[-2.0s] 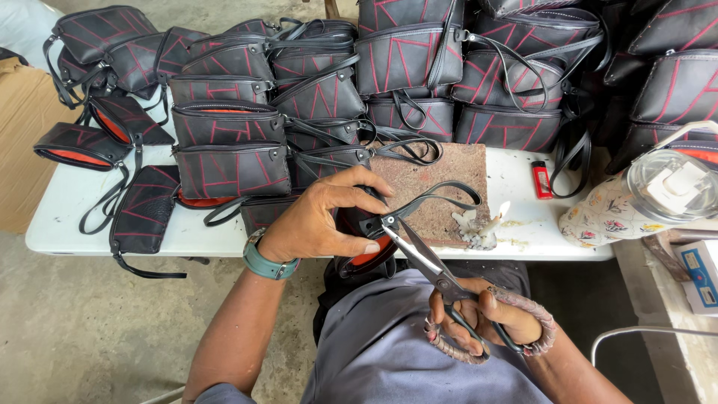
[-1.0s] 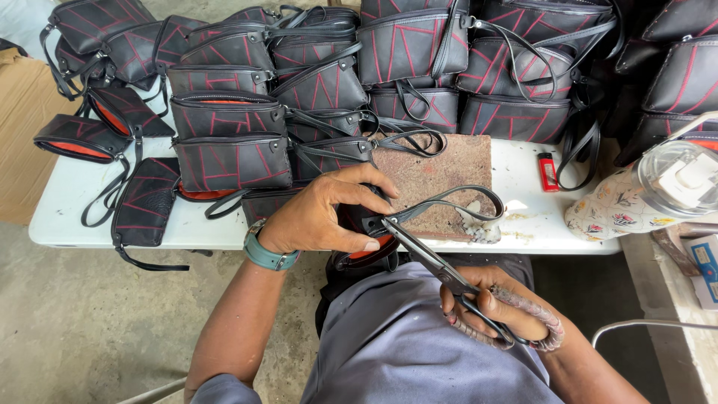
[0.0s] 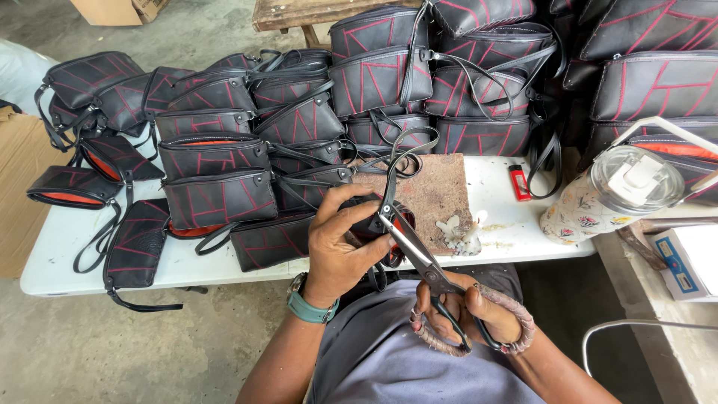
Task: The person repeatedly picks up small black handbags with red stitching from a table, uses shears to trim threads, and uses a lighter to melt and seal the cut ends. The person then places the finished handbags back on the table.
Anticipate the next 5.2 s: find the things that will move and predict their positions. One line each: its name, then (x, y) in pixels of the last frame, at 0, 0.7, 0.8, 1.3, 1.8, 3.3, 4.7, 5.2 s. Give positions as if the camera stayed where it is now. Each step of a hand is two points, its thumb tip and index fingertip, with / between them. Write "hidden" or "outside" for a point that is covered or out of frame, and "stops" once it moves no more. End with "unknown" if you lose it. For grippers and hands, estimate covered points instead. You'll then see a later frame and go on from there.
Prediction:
large shears with wrapped handles: (438, 282) (435, 279) (438, 279) (447, 297) (450, 295) (523, 221) (496, 214) (496, 214)
black red-stitched handbag: (378, 228) (375, 229) (376, 228) (375, 245) (374, 247) (424, 319) (451, 305) (450, 305)
left hand: (399, 236)/(383, 204) (393, 236)/(381, 206) (393, 235)/(381, 205) (388, 251)/(383, 222) (383, 256)/(384, 224) (429, 324)/(444, 302) (484, 282)/(462, 234) (483, 274)/(455, 226)
right hand: (479, 292)/(421, 307) (470, 289)/(425, 304) (461, 292)/(428, 304) (493, 304)/(431, 325) (489, 299)/(440, 321) (529, 235)/(537, 221) (493, 245)/(493, 251) (489, 238)/(495, 244)

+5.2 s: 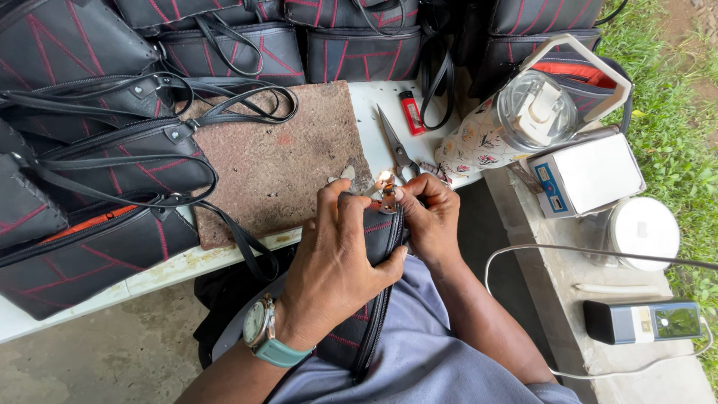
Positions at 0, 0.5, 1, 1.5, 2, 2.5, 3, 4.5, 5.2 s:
black red-stitched handbag: (365, 290) (364, 289) (366, 286) (365, 285) (365, 284) (356, 280) (362, 279) (331, 286) (306, 294)
left hand: (402, 251)/(364, 196) (399, 251)/(360, 196) (400, 247)/(360, 195) (398, 242)/(356, 189) (400, 245)/(360, 190) (398, 240)/(362, 182) (402, 237)/(365, 187) (333, 342)/(365, 305) (316, 336)/(354, 318)
right hand: (396, 192)/(402, 198) (396, 189)/(401, 198) (401, 188)/(405, 199) (403, 184)/(409, 199) (404, 185)/(409, 202) (408, 182)/(416, 200) (405, 181)/(410, 199) (403, 286)/(424, 285) (383, 284)/(436, 242)

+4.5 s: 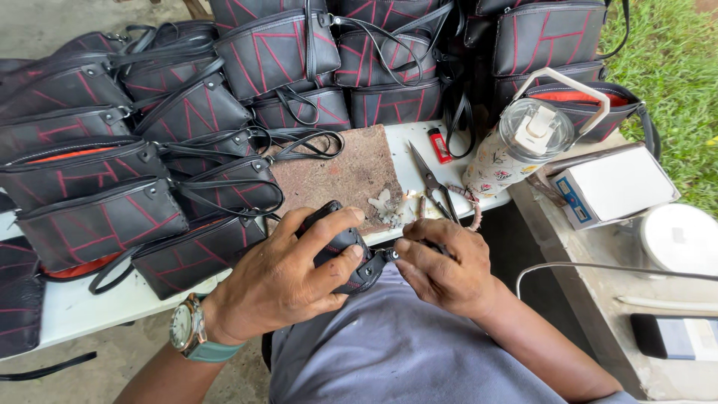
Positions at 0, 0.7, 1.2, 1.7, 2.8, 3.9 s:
black red-stitched handbag: (340, 247) (324, 251) (314, 271) (332, 283) (351, 209) (325, 236)
left hand: (343, 291)/(357, 252) (334, 289)/(348, 256) (330, 268)/(304, 215) (292, 212)/(300, 225) (241, 201)/(269, 191) (295, 202)/(301, 175)
right hand: (395, 257)/(401, 246) (383, 257)/(408, 217) (366, 247)/(387, 212) (347, 220)/(343, 202) (370, 233)/(371, 195) (344, 227)/(356, 180)

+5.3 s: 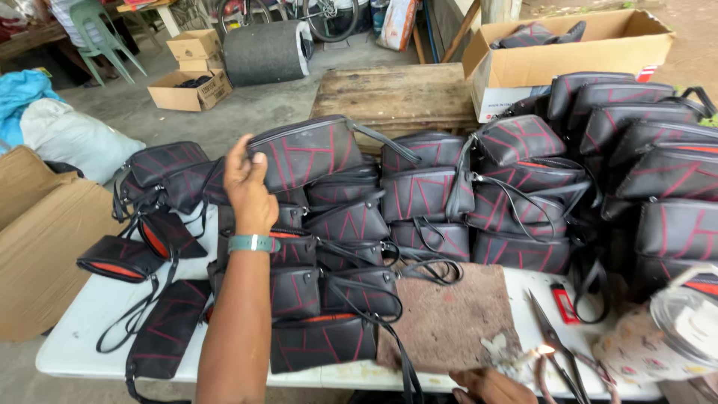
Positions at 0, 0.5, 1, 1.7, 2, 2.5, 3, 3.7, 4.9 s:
large shears with wrapped handles: (554, 342) (554, 342) (554, 342) (554, 342) (554, 342) (554, 342) (554, 342) (551, 328) outside
black red-stitched handbag: (305, 154) (340, 171) (344, 162) stops
black red-stitched handbag: (169, 328) (169, 328) (169, 328) (158, 319) (148, 330) outside outside outside (476, 400)
left hand: (263, 155)/(248, 135) (306, 162)/(300, 153) (299, 130)/(291, 131) (177, 359)/(124, 340) (165, 363)/(97, 343) outside/(424, 368) (421, 349)/(444, 331) (423, 337)/(418, 316) (456, 379)/(474, 341)
right hand: (453, 385)/(455, 371) (458, 349)/(458, 339) (470, 355)/(466, 349) (467, 368)/(475, 356) (484, 371)/(492, 364) outside/(449, 383) (490, 402)/(464, 375) (551, 370)/(567, 343) outside

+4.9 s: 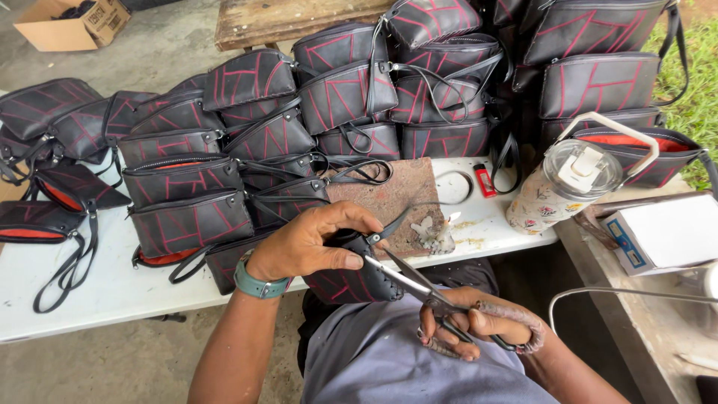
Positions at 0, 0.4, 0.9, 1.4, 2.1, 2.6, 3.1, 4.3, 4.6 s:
large shears with wrapped handles: (438, 302) (438, 298) (437, 298) (438, 302) (432, 291) (425, 285) (426, 283) (442, 293) (444, 293)
black red-stitched handbag: (352, 273) (349, 273) (349, 272) (345, 275) (379, 251) (377, 246) (372, 241) (367, 270) (368, 268)
left hand: (359, 266)/(377, 230) (358, 271)/(379, 232) (357, 273)/(378, 233) (356, 275)/(378, 238) (378, 243)/(359, 193) (379, 242)/(353, 199) (374, 242)/(353, 200) (374, 265)/(364, 208) (373, 262)/(361, 208)
right hand: (482, 314)/(427, 337) (475, 307)/(428, 329) (478, 307)/(426, 330) (468, 309)/(431, 331) (469, 300)/(415, 317) (458, 288)/(411, 317) (457, 292)/(417, 314) (475, 296)/(431, 321) (467, 305)/(439, 322)

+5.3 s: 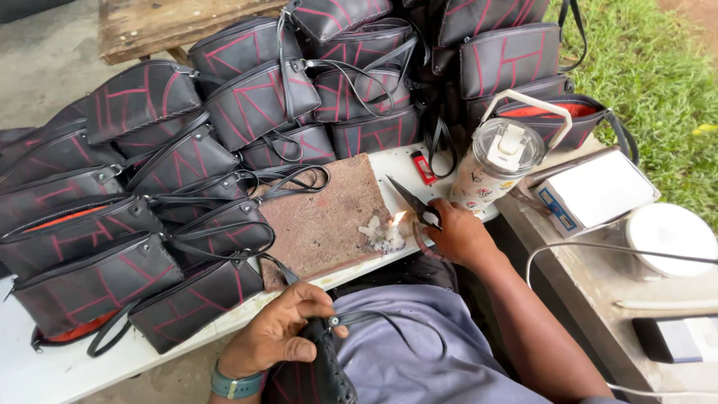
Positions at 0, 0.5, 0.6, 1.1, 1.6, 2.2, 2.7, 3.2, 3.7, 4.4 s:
black red-stitched handbag: (309, 368) (356, 332) (361, 326) (361, 318) (375, 308) (378, 305) stops
left hand: (309, 351)/(327, 304) (367, 292)/(382, 254) (377, 285)/(383, 243) (381, 274)/(369, 251) (386, 253)/(368, 235) (387, 249)/(368, 237) (382, 248)/(364, 235) (378, 243)/(359, 232) stops
right hand: (426, 228)/(431, 204) (400, 293)/(400, 264) (401, 272)/(402, 256) (394, 246)/(405, 243) (396, 226)/(403, 228) (398, 225)/(410, 237) (393, 225)/(399, 223) (389, 219)/(393, 221) (390, 218)/(394, 223) (390, 217)/(396, 226)

